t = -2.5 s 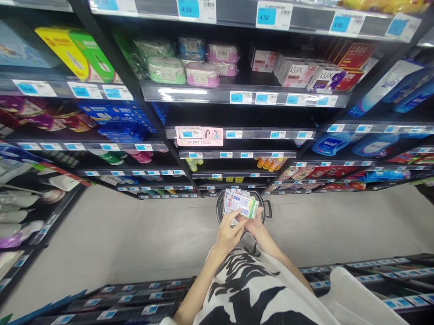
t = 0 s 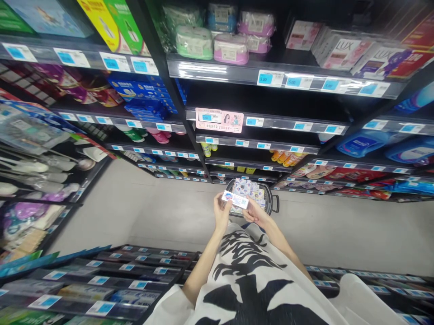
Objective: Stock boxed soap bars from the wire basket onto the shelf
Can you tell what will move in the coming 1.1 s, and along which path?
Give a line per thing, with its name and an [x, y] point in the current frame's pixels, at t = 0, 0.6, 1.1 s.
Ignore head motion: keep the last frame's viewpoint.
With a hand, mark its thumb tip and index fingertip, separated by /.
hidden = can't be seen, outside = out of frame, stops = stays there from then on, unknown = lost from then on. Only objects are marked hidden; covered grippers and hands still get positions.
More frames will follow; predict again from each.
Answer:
white and green soap box: [235, 200] [239, 206] [246, 205]
left hand: [230, 199]/[224, 194] [227, 200]/[226, 200] [242, 209]/[236, 195]
right hand: [244, 196]/[234, 207] [244, 196]/[237, 201] [241, 215]/[239, 201]

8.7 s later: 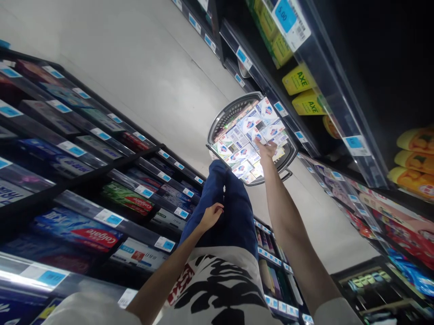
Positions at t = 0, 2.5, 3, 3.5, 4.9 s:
white and blue soap box: [266, 135] hidden hidden outside hidden

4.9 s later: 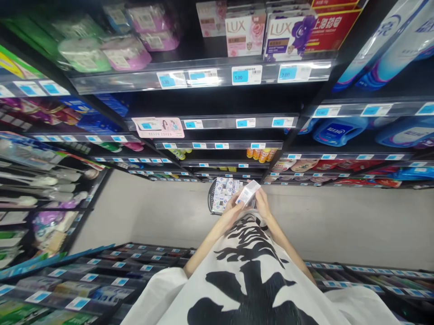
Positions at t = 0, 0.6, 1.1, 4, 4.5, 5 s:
white and blue soap box: [248, 193] [246, 196] [250, 195] outside outside outside
left hand: [244, 201]/[245, 193] [247, 204]/[238, 191] [244, 194]/[245, 187] outside outside outside
right hand: [256, 190]/[247, 185] [252, 190]/[251, 181] [260, 187]/[256, 181] unknown

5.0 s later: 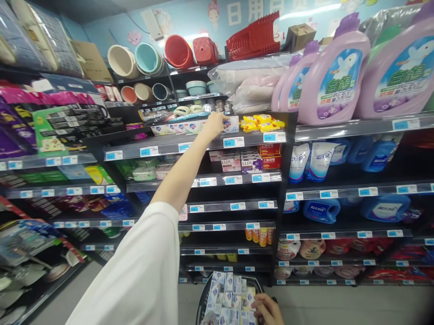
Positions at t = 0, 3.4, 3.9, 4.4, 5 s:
white soap box with blue logo: hidden outside [239, 308] outside [188, 323]
left hand: [224, 126]/[227, 118] outside outside outside outside/[183, 323]
right hand: [256, 299]/[254, 301] outside [233, 322]/[240, 314] unknown

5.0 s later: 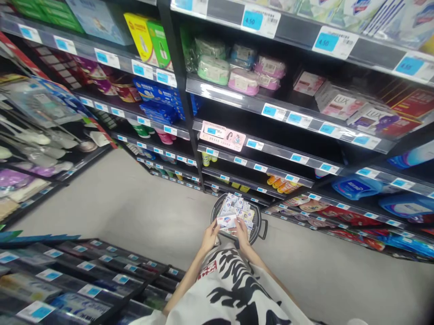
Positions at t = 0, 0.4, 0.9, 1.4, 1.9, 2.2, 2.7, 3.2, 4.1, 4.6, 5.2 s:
white soap box with blue logo: [227, 221] [226, 221] [226, 222] [226, 221] [224, 220] [224, 219] [219, 220] [206, 220] [200, 220] [216, 219] [221, 221]
left hand: [220, 224]/[219, 218] [219, 224]/[216, 216] [223, 229]/[216, 216] [223, 229]/[217, 216] [221, 228]/[216, 218] [220, 226]/[216, 217] [226, 229]/[213, 213] [195, 224]/[210, 216] [189, 223]/[207, 216] [223, 229]/[205, 212] [227, 231]/[212, 212]
right hand: [234, 219]/[235, 218] [233, 220]/[233, 220] [234, 219]/[234, 222] [234, 218]/[235, 220] [231, 218]/[233, 220] [231, 219]/[234, 221] [226, 223]/[230, 223] [226, 224]/[226, 225] stops

